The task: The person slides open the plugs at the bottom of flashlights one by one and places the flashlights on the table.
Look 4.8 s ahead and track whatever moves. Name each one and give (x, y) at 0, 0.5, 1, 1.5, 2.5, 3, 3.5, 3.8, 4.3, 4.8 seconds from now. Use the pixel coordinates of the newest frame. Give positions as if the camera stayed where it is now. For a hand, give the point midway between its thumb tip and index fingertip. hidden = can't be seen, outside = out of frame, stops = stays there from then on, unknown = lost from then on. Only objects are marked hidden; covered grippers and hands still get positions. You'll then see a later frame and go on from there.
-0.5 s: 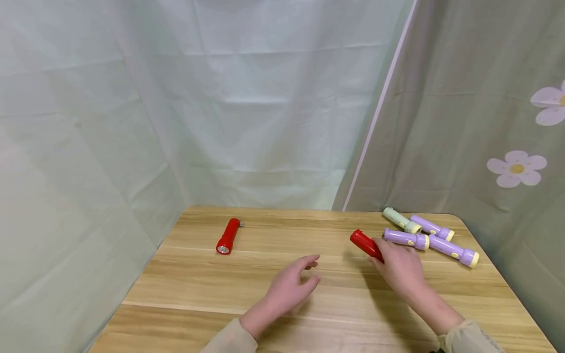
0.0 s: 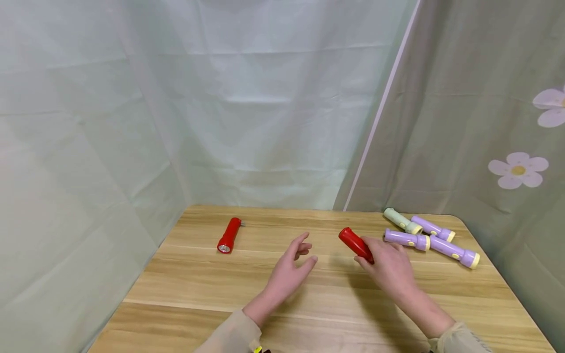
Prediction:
red flashlight: (358, 246) (341, 245) (332, 247) (329, 248) (326, 249) stops
left hand: (303, 246) (313, 239) (313, 238) (311, 239) (310, 241) stops
right hand: (350, 252) (333, 251) (325, 252) (321, 253) stops

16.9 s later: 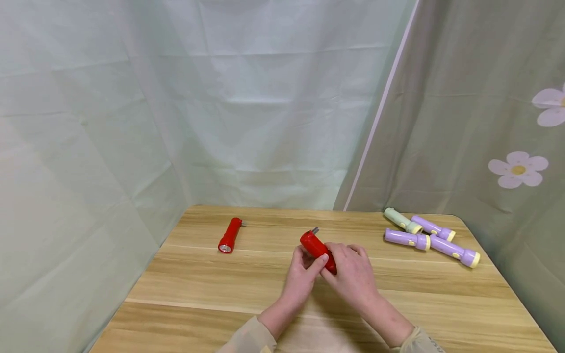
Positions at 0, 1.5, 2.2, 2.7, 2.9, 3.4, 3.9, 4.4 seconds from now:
red flashlight: (319, 252) (285, 251) (261, 240) (258, 233) stops
left hand: (311, 251) (276, 247) (251, 235) (250, 230) (249, 234) stops
right hand: (313, 256) (340, 265) (357, 270) (357, 270) (356, 270) stops

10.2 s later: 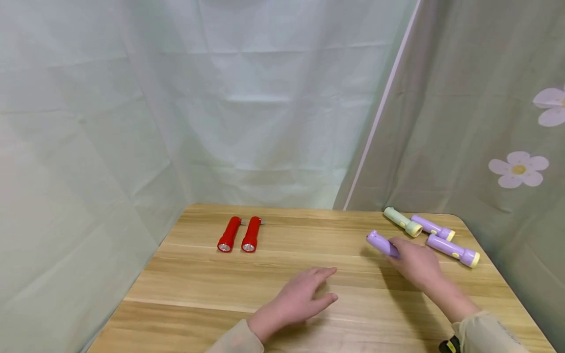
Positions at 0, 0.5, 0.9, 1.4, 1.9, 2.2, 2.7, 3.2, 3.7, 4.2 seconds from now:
purple flashlight: (387, 247) (364, 245) (349, 247) (338, 249) (333, 248) (331, 249) (330, 250) stops
left hand: (328, 283) (317, 260) (315, 247) (316, 243) stops
right hand: (379, 254) (356, 252) (340, 254) (328, 255) (327, 255) (325, 255) stops

